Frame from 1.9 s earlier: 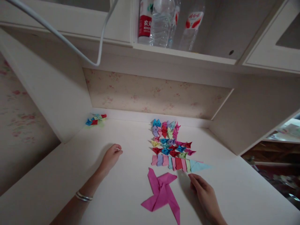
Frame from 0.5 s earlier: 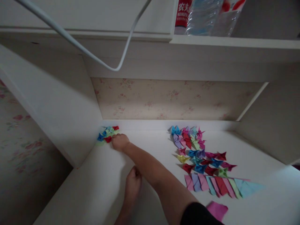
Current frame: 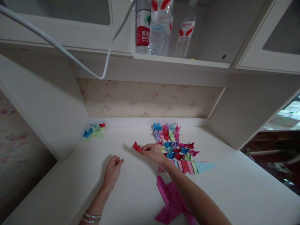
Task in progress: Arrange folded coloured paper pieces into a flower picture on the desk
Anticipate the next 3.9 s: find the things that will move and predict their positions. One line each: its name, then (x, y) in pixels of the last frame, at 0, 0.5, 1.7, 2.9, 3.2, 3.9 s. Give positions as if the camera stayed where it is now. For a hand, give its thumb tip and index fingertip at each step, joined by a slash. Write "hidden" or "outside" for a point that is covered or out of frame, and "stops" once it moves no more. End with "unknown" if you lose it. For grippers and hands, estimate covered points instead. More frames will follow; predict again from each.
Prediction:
red folded paper piece: (137, 148) (159, 160) (154, 160) (153, 160) (153, 161) (200, 151)
left hand: (122, 159)/(118, 164) (150, 161)/(150, 161) (148, 162)/(149, 160) (149, 162)/(150, 163) (150, 161)/(151, 165) (155, 166)/(152, 167)
right hand: (142, 152)/(142, 154) (161, 165)/(165, 164) (158, 161)/(156, 165) (160, 159)/(157, 161) (157, 158)/(157, 165) (206, 150)/(203, 152)

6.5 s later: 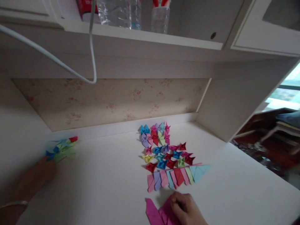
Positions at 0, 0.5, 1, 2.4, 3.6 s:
blue folded paper piece: (52, 153) (66, 162) (87, 173) (142, 191) (143, 189)
right hand: (173, 204)/(176, 210) (174, 204)/(174, 211) (179, 197)/(177, 203) (149, 191)/(148, 194) (151, 188)/(149, 194)

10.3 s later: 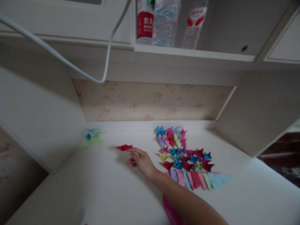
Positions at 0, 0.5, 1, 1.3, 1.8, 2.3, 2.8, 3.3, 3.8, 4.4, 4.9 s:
red folded paper piece: (124, 148) (160, 167) (159, 175) (159, 176) (160, 174) (159, 174) (159, 174) (159, 174) (160, 176) (157, 180) (172, 167)
right hand: (130, 152)/(126, 151) (173, 174)/(167, 173) (173, 177)/(168, 176) (171, 177)/(167, 181) (172, 176)/(170, 181) (172, 175)/(168, 181) (171, 176)/(168, 183) (172, 174)/(169, 181) (171, 175)/(168, 182) (166, 180)/(163, 185) (183, 174)/(181, 175)

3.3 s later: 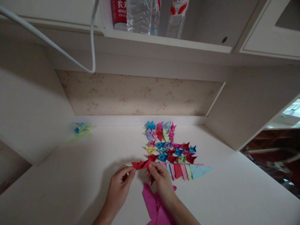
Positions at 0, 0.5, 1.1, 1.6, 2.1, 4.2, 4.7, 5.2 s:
red folded paper piece: (141, 164) (141, 167) (138, 170) (153, 158) (209, 153) (198, 157) stops
pale blue folded paper piece: (81, 126) (81, 126) (81, 126) (81, 126) (81, 126) (81, 126) (89, 131) (100, 139)
left hand: (135, 170)/(138, 170) (136, 170)/(139, 173) (133, 168)/(135, 167) (132, 168)/(132, 166) (133, 169)/(134, 168) (87, 128)/(86, 127) unknown
right hand: (150, 164)/(147, 170) (149, 164)/(147, 171) (143, 169)/(142, 174) (159, 163)/(158, 164) (216, 153)/(214, 154) unknown

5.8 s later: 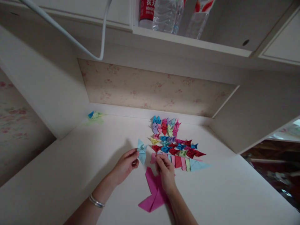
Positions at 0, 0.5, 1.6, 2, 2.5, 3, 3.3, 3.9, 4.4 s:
pale blue folded paper piece: (142, 151) (146, 156) (148, 165) (148, 165) (147, 166) (148, 166) (147, 166) (147, 165) (150, 164)
left hand: (140, 153)/(141, 153) (142, 156)/(141, 160) (145, 162)/(145, 167) (146, 162)/(147, 157) (145, 160)/(146, 162) (144, 158)/(144, 160) (144, 159)/(144, 161) (145, 159)/(145, 161) (140, 153)/(142, 152)
right hand: (158, 157)/(155, 159) (158, 158)/(154, 156) (153, 166)/(153, 165) (151, 163)/(151, 165) (150, 163)/(150, 166) (151, 162)/(151, 161) (151, 162)/(151, 162) (150, 162)/(149, 162) (152, 160)/(152, 161)

